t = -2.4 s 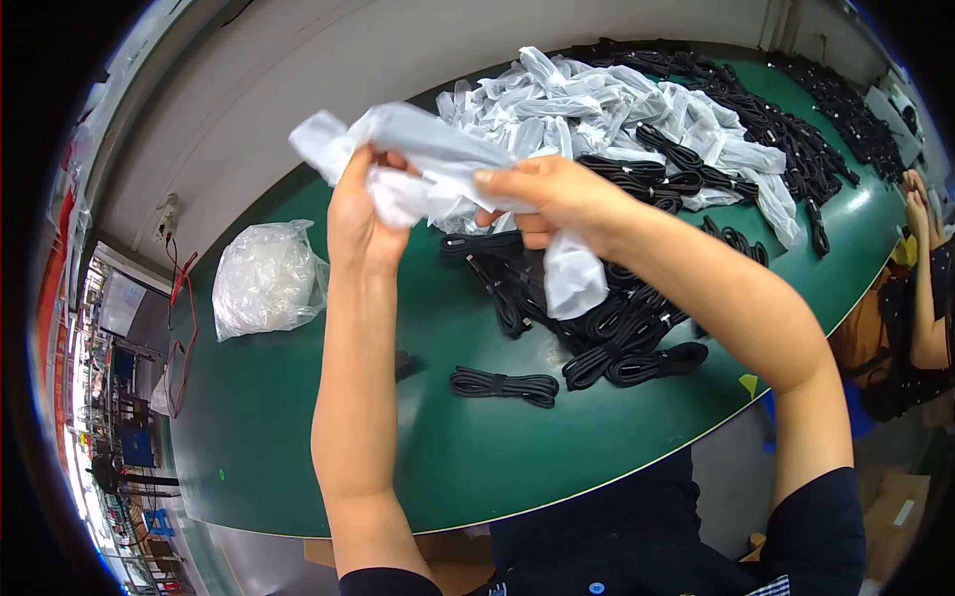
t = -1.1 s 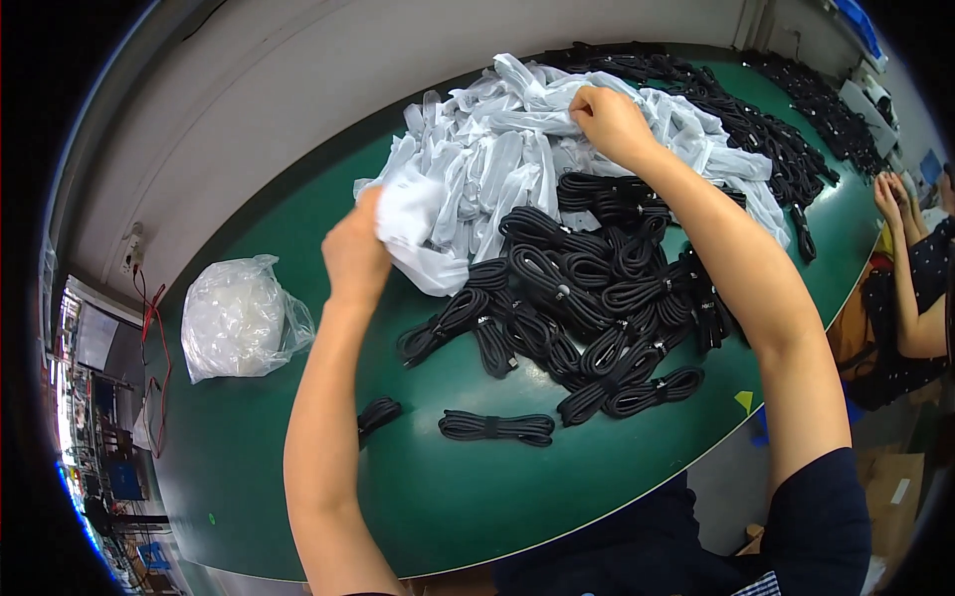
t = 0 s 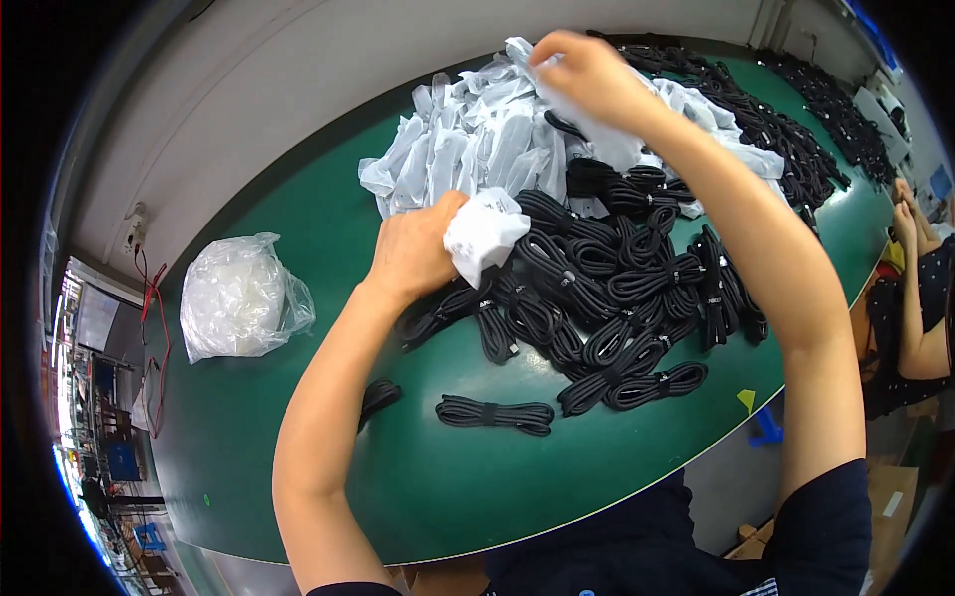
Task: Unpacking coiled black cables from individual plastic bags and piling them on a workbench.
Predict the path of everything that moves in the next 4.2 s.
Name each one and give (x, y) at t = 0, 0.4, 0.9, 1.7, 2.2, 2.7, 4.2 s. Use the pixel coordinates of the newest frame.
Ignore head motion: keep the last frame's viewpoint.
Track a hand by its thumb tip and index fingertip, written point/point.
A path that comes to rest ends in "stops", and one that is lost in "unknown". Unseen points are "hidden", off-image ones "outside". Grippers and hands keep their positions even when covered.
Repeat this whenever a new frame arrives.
bunch of white plastic bags: (482, 234) (444, 272) (486, 136) (354, 162) (347, 127) (448, 138) (405, 231)
handful of translucent plastic bags: (600, 127) hidden hidden (580, 84) (576, 178) (532, 191) (600, 103)
coiled black cable: (657, 386) (657, 386) (657, 386) (657, 386) (661, 388) (670, 412) (674, 410)
left hand: (464, 231)/(460, 213) (427, 277)/(427, 257) (465, 154)/(455, 147) (379, 184)/(377, 164) (362, 156)/(358, 142) (433, 158)/(431, 153) (385, 231)/(379, 224)
right hand: (542, 74)/(534, 67) (506, 190)/(495, 177) (498, 185)/(485, 184) (577, 4)/(554, 11) (507, 242)/(487, 243) (543, 234)/(546, 227) (567, 18)/(563, 25)

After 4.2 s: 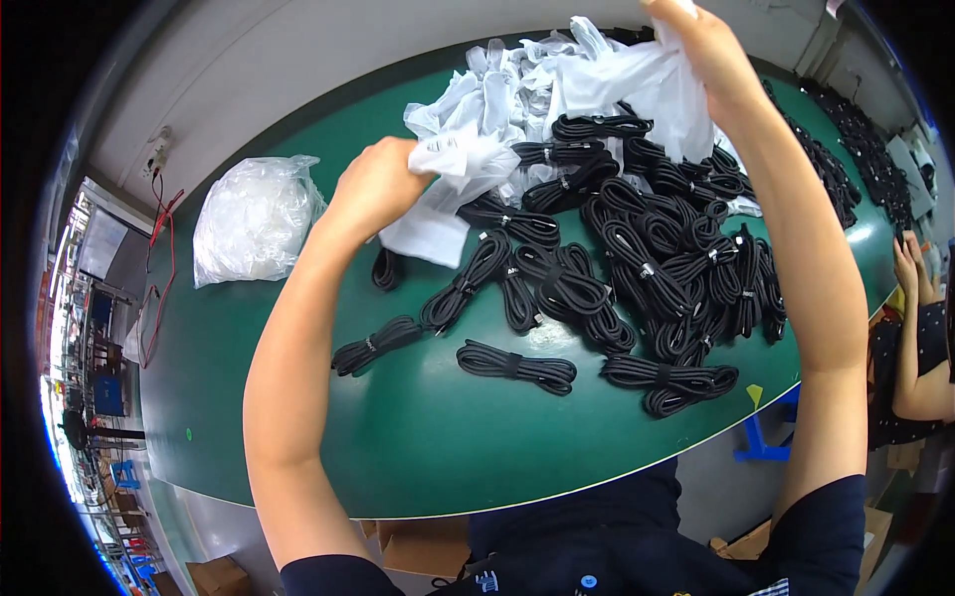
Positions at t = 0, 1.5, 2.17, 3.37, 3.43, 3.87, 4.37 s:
bunch of white plastic bags: (452, 176) (481, 169) (331, 57) (430, 299) (380, 416) (411, 519) hidden
handful of translucent plastic bags: (664, 89) (707, 161) (656, 126) hidden hidden hidden hidden
left hand: (433, 171)/(425, 165) (447, 153)/(449, 146) (346, 54)/(352, 36) (356, 349)/(352, 333) (332, 399)/(327, 383) (405, 514)/(393, 505) (435, 472)/(427, 458)
right hand: (648, 8)/(642, 13) (678, 107)/(677, 100) (630, 61)/(629, 57) unknown

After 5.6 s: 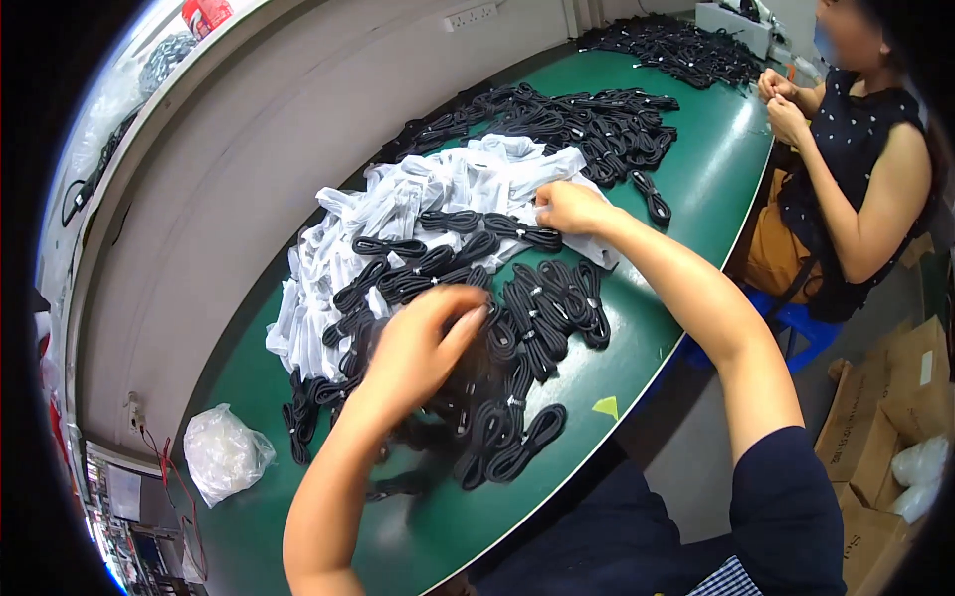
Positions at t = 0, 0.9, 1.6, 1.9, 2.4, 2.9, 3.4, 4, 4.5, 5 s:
translucent white plastic bag: hidden (505, 255) (497, 266) (502, 267) (405, 292) (375, 296) (341, 331) (425, 286) (455, 275) (402, 218)
handful of translucent plastic bags: hidden hidden (550, 162) (523, 156) (509, 177) (496, 198) (520, 177) (532, 188) (619, 199) (567, 170)
left hand: (476, 322)/(474, 302) (495, 271)/(472, 266) (476, 304)/(466, 270) (473, 306)/(462, 288) (364, 235)/(387, 246) (318, 261)/(338, 259) (421, 339)/(425, 323) (396, 174)/(417, 193) (443, 175)/(458, 185) (401, 113)/(416, 133)
right hand: (543, 222)/(541, 209) (563, 123)/(561, 112) (525, 129)/(519, 127) (531, 109)/(524, 115) (505, 249)/(482, 242) (470, 169)/(469, 170) (477, 130)/(477, 136) (491, 125)/(487, 138) (554, 160)/(555, 165) (573, 167)/(582, 160)

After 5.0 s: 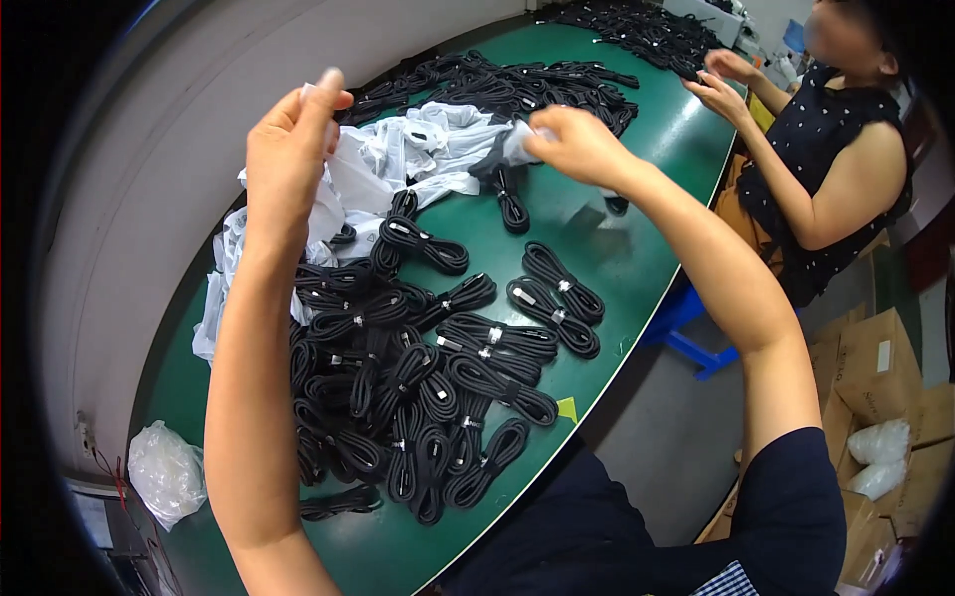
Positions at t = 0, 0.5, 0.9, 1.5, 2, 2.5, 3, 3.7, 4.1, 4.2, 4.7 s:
translucent white plastic bag: (325, 201) (410, 248) (325, 283) outside outside hidden hidden hidden hidden hidden hidden
translucent white plastic bag: hidden hidden hidden hidden hidden hidden hidden hidden (323, 167) (350, 125) hidden
left hand: (329, 74)/(346, 99) (297, 111)/(359, 101) (259, 236)/(268, 228) outside outside outside/(427, 585) outside (295, 330)/(276, 307) (286, 394)/(279, 390) (287, 374)/(278, 383) (243, 322)/(248, 326)
right hand: (526, 142)/(536, 134) (319, 98)/(335, 136) (291, 156)/(293, 153) (438, 126)/(443, 110) (452, 173)/(452, 169) (296, 260)/(293, 238) (334, 328)/(310, 306) (324, 251)/(319, 245) (319, 119)/(336, 124) (329, 84)/(344, 91) (325, 296)/(313, 298)

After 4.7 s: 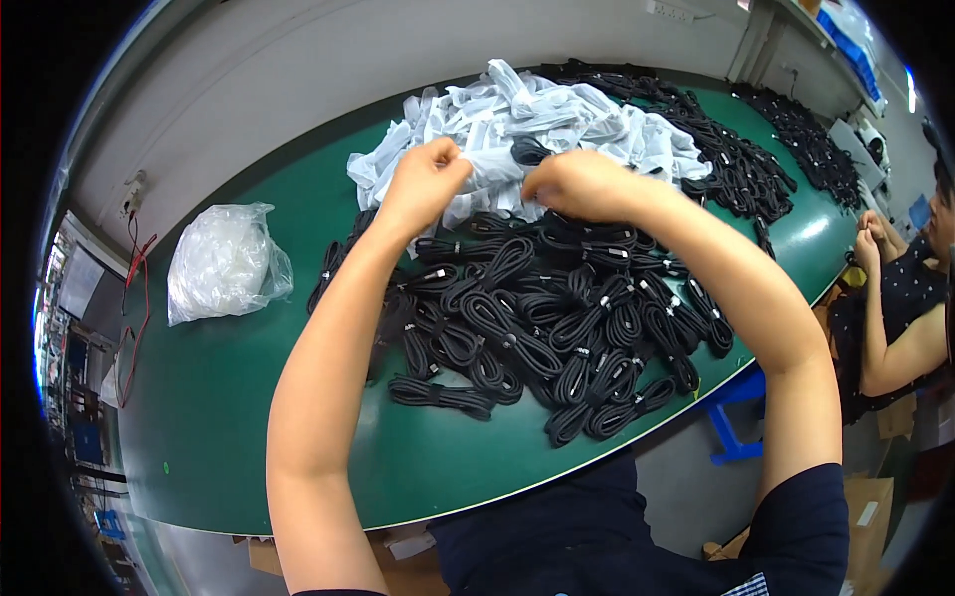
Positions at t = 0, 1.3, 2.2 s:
handful of translucent plastic bags: (480, 168) (399, 146) (445, 155)
left hand: (465, 166)/(458, 173) (386, 79)/(386, 96) (437, 119)/(434, 119)
right hand: (552, 196)/(534, 192) (529, 198)/(514, 180) (529, 186)/(511, 178)

